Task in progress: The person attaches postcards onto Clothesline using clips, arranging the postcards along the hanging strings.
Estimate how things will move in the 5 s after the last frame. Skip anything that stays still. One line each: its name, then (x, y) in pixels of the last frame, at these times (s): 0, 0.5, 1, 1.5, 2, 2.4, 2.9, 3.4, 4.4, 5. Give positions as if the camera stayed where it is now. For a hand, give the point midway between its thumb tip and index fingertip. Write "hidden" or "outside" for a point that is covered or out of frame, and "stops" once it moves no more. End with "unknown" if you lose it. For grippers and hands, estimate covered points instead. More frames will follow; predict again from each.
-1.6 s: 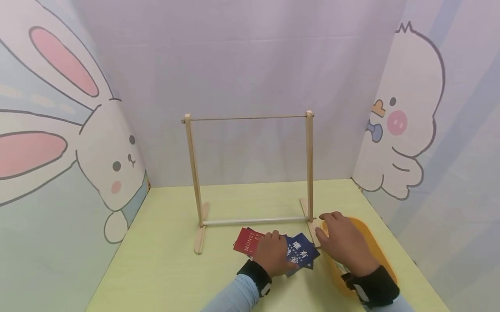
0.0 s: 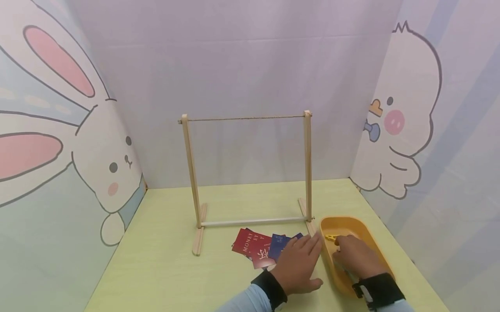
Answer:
navy postcard with four large white characters: (295, 240) (295, 240) (295, 240) (295, 240) (295, 240) (295, 240) (295, 240) (295, 240) (299, 250) (296, 248)
gray clip: hidden hidden hidden hidden hidden hidden hidden (337, 227) (333, 219) (323, 216)
blue postcard with small white text: (277, 245) (277, 245) (277, 245) (277, 245) (277, 245) (277, 245) (277, 245) (277, 245) (277, 245) (307, 265)
left hand: (327, 259) (333, 264) (336, 271) (335, 278) (335, 283) unknown
right hand: (339, 251) (337, 251) (337, 250) (337, 246) (340, 253) (340, 252) (340, 234) (338, 227) (333, 219) (327, 219)

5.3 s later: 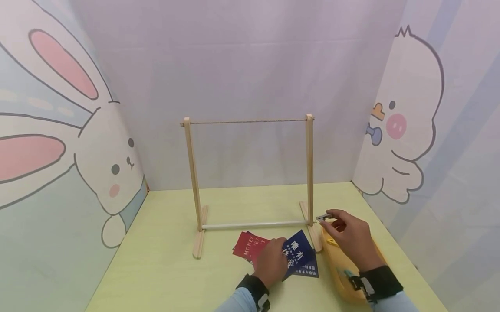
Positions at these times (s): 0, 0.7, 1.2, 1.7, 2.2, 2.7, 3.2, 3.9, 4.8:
navy postcard with four large white characters: (295, 251) (283, 235) (270, 226) (259, 217) (244, 204) (230, 190) (220, 173) (210, 160) (204, 154)
gray clip: (324, 218) (318, 208) (307, 204) (297, 197) (280, 182) (256, 169) (239, 150) (219, 132) (203, 121)
left hand: (288, 247) (276, 236) (264, 227) (251, 218) (235, 205) (221, 192) (210, 178) (199, 163) (192, 156)
right hand: (325, 219) (322, 210) (311, 205) (301, 199) (282, 185) (260, 171) (243, 152) (225, 133) (212, 115)

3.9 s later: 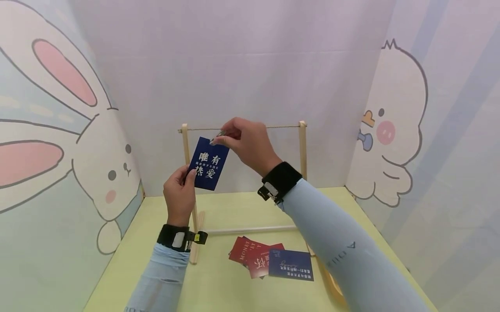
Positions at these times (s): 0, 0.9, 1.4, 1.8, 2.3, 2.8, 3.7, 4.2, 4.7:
gray clip: (217, 137) (201, 126) (200, 125) stops
left hand: (197, 167) (191, 160) (191, 158) (190, 158) (189, 157) (189, 157) (188, 157) stops
right hand: (223, 138) (210, 120) (207, 118) stops

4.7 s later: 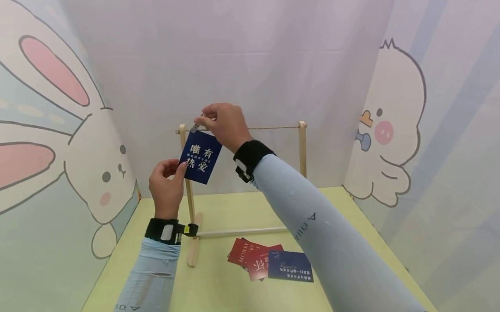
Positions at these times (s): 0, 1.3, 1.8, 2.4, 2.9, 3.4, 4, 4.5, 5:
left hand: (184, 162) (183, 161) (193, 164) (203, 169) (213, 173) (223, 178) (238, 185) (250, 194) (263, 203)
right hand: (202, 118) (206, 123) (213, 134) (228, 145) (235, 152) (243, 160) (256, 171) (266, 180) (276, 189)

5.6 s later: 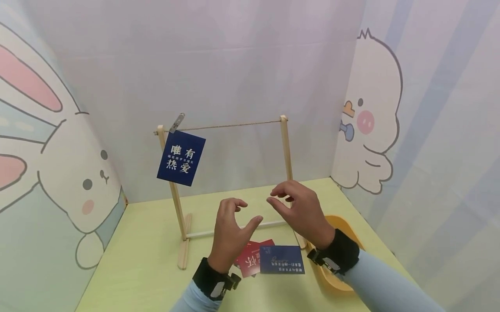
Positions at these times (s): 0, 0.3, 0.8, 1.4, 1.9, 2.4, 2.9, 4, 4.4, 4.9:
left hand: (257, 211) (263, 217) (270, 225) (281, 233) (288, 242) (297, 251) (311, 266) (306, 272) (295, 267) (284, 265)
right hand: (273, 199) (278, 203) (286, 212) (294, 221) (304, 230) (311, 236) (317, 246) (323, 257) stops

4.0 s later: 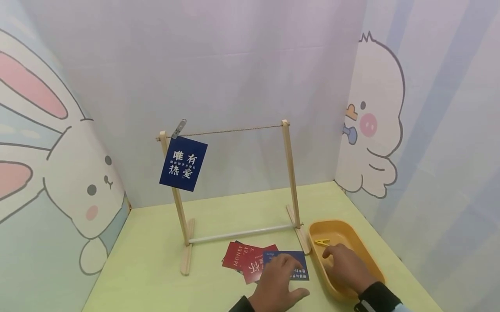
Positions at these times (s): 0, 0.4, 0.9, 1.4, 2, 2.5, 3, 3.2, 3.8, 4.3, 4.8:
teal clip: hidden hidden hidden hidden hidden hidden hidden (328, 266) (325, 259) (328, 255) (329, 251)
left hand: (309, 278) (299, 272) (287, 271) (283, 270) (281, 272) (284, 273) (286, 275) (286, 276) (283, 276) (282, 272) (284, 269)
right hand: (328, 263) (327, 265) (327, 266) (327, 267) (329, 269) (329, 270) (328, 268) (328, 267) (331, 263) (331, 258) (336, 253)

